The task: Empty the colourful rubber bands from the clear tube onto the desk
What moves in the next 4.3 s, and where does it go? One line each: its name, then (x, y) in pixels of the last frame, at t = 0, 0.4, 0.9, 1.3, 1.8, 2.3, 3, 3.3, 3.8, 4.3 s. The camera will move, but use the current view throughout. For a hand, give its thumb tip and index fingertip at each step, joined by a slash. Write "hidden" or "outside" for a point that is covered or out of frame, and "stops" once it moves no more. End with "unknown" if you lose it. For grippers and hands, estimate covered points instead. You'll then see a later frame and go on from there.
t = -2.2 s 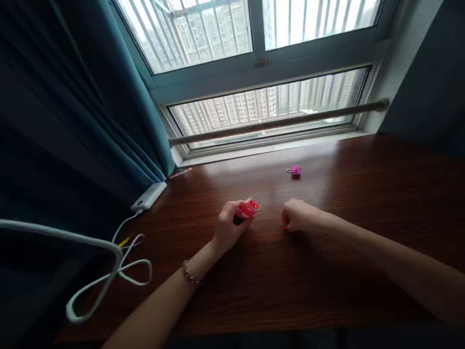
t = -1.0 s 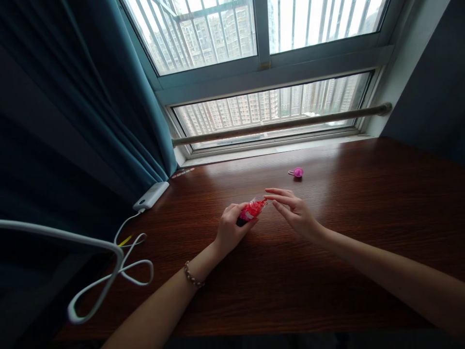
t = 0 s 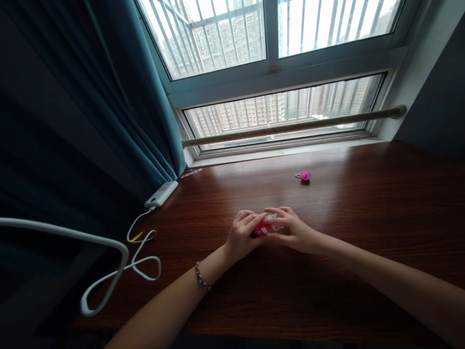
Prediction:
clear plastic tube: (264, 225) (259, 220) (251, 208) (251, 211) (258, 214) (262, 220) stops
pink cap with loop: (305, 176) (305, 176) (305, 176) (302, 177) (288, 208) (288, 215) (286, 216) stops
bunch of colourful rubber bands: (264, 225) (261, 219) (253, 206) (254, 209) (260, 213) (265, 219) stops
left hand: (268, 235)/(267, 216) (267, 229)/(263, 211) (256, 216)/(251, 203) (258, 218)/(252, 204) (262, 221)/(257, 206) (265, 226)/(263, 210) stops
right hand: (269, 238)/(261, 224) (272, 229)/(262, 218) (303, 186)/(300, 174) (301, 178)/(298, 172) (283, 214)/(285, 198) (283, 222)/(278, 202) (281, 225)/(278, 213) (281, 228)/(276, 214) (283, 228)/(282, 203) (283, 226)/(283, 199)

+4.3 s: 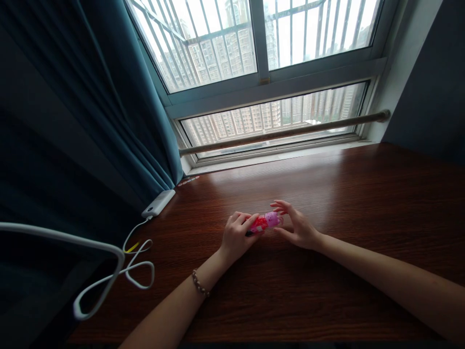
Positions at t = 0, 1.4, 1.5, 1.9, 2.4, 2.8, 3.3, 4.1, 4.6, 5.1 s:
clear plastic tube: (258, 225) (253, 221) (256, 222) (273, 194) (321, 170) stops
pink cap with loop: (272, 219) (243, 208) (244, 211) (271, 179) (324, 156) (320, 156) (326, 155) stops
bunch of colourful rubber bands: (261, 223) (251, 219) (254, 220) (273, 192) (322, 166) (319, 166) (324, 166) stops
left hand: (262, 231)/(259, 216) (258, 224)/(249, 208) (261, 226)/(248, 207) (271, 238)/(259, 208) (266, 235)/(265, 217) (266, 234)/(266, 217) (266, 233)/(267, 217) (265, 234)/(265, 213) (277, 271)/(290, 254) (278, 265)/(291, 248)
right hand: (277, 229)/(275, 203) (270, 243)/(268, 214) (268, 246)/(266, 218) (280, 209)/(276, 196) (323, 179)/(322, 171) (326, 179)/(323, 169) (321, 180)/(325, 170) (294, 199)/(303, 180) (267, 292)/(247, 261) (264, 285)/(248, 259)

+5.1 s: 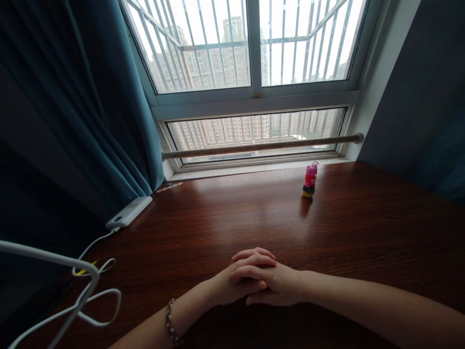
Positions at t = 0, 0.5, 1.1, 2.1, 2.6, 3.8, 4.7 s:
clear plastic tube: (310, 183) (310, 183) (310, 183) (310, 183) (281, 192) (250, 218) (255, 223)
pink cap with loop: (312, 171) (312, 171) (312, 171) (311, 170) (287, 175) (267, 207) (274, 216)
bunch of colourful rubber bands: (310, 180) (310, 180) (310, 180) (311, 180) (283, 188) (255, 215) (261, 221)
left hand: (265, 287)/(279, 267) (266, 293)/(276, 267) (265, 285)/(273, 251) (268, 287)/(277, 272) (261, 260)/(264, 244) (237, 214)/(238, 225) (241, 217)/(240, 228)
right hand: (249, 312)/(232, 281) (249, 309)/(233, 280) (264, 301)/(236, 280) (304, 195)/(312, 186) (279, 209)/(280, 205) (273, 217)/(274, 205) (278, 207)/(271, 211)

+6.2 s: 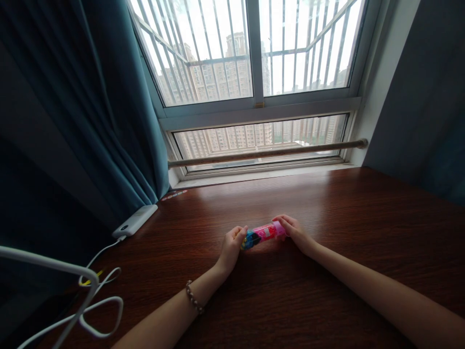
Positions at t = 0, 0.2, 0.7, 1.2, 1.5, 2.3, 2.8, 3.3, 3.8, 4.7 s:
clear plastic tube: (260, 235) (260, 234) (260, 235) (259, 232) (260, 236) (253, 229) (259, 235) (255, 229) (220, 208) (196, 213)
pink cap with loop: (279, 229) (278, 226) (279, 229) (277, 223) (280, 229) (272, 218) (280, 226) (283, 222) (289, 220) (291, 220)
bunch of colourful rubber bands: (266, 233) (266, 231) (266, 233) (264, 229) (266, 234) (259, 226) (264, 233) (260, 226) (224, 206) (202, 215)
left hand: (247, 227)/(245, 240) (248, 228)/(246, 240) (246, 227)/(245, 240) (246, 226)/(245, 239) (248, 228)/(245, 241) (239, 224)/(240, 235) (245, 227)/(242, 239) (240, 224)/(243, 235) (209, 210)/(208, 210) (184, 211)/(186, 211)
right hand: (279, 219)/(275, 222) (278, 224)/(275, 219) (279, 219)/(274, 220) (282, 226)/(279, 214) (279, 220)/(277, 216) (274, 226)/(272, 228) (279, 221)/(277, 226) (287, 214)/(283, 215) (287, 221)/(283, 216) (215, 229)/(212, 212)

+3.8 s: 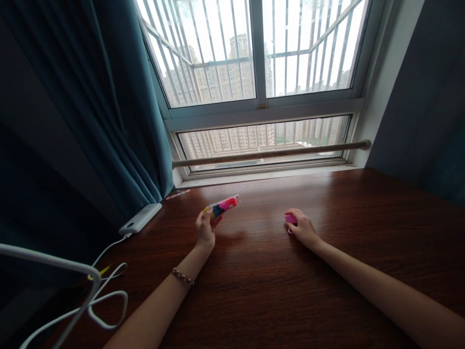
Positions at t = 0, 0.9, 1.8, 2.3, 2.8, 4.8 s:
clear plastic tube: (222, 207) (199, 212) (204, 211) (210, 212) (203, 216) (210, 213)
bunch of colourful rubber bands: (227, 205) (204, 214) (209, 210) (217, 213) (209, 219) (216, 223)
left hand: (212, 209)/(211, 208) (187, 210)/(190, 209) (201, 207)/(202, 208) (213, 209)/(209, 208) (201, 207)/(198, 209) (208, 211)/(201, 208)
right hand: (289, 221)/(285, 215) (218, 227)/(214, 210) (216, 226)/(216, 208) (217, 227)/(214, 216) unknown

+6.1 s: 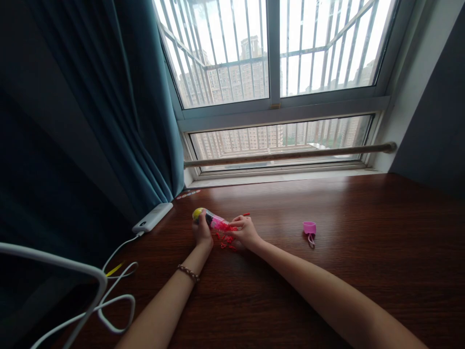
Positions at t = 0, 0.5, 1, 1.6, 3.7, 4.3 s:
clear plastic tube: (211, 219) (207, 218) (217, 213) (221, 218) (221, 215) (208, 214)
left hand: (202, 211)/(204, 214) (200, 210)/(200, 211) (216, 211)/(207, 210) (218, 212)/(214, 212) (218, 211)/(212, 209) (200, 206)/(196, 206)
right hand: (226, 231)/(227, 227) (235, 228)/(234, 219) (235, 219)/(234, 215) (226, 234)/(227, 221) (228, 235)/(225, 217) (229, 228)/(230, 224)

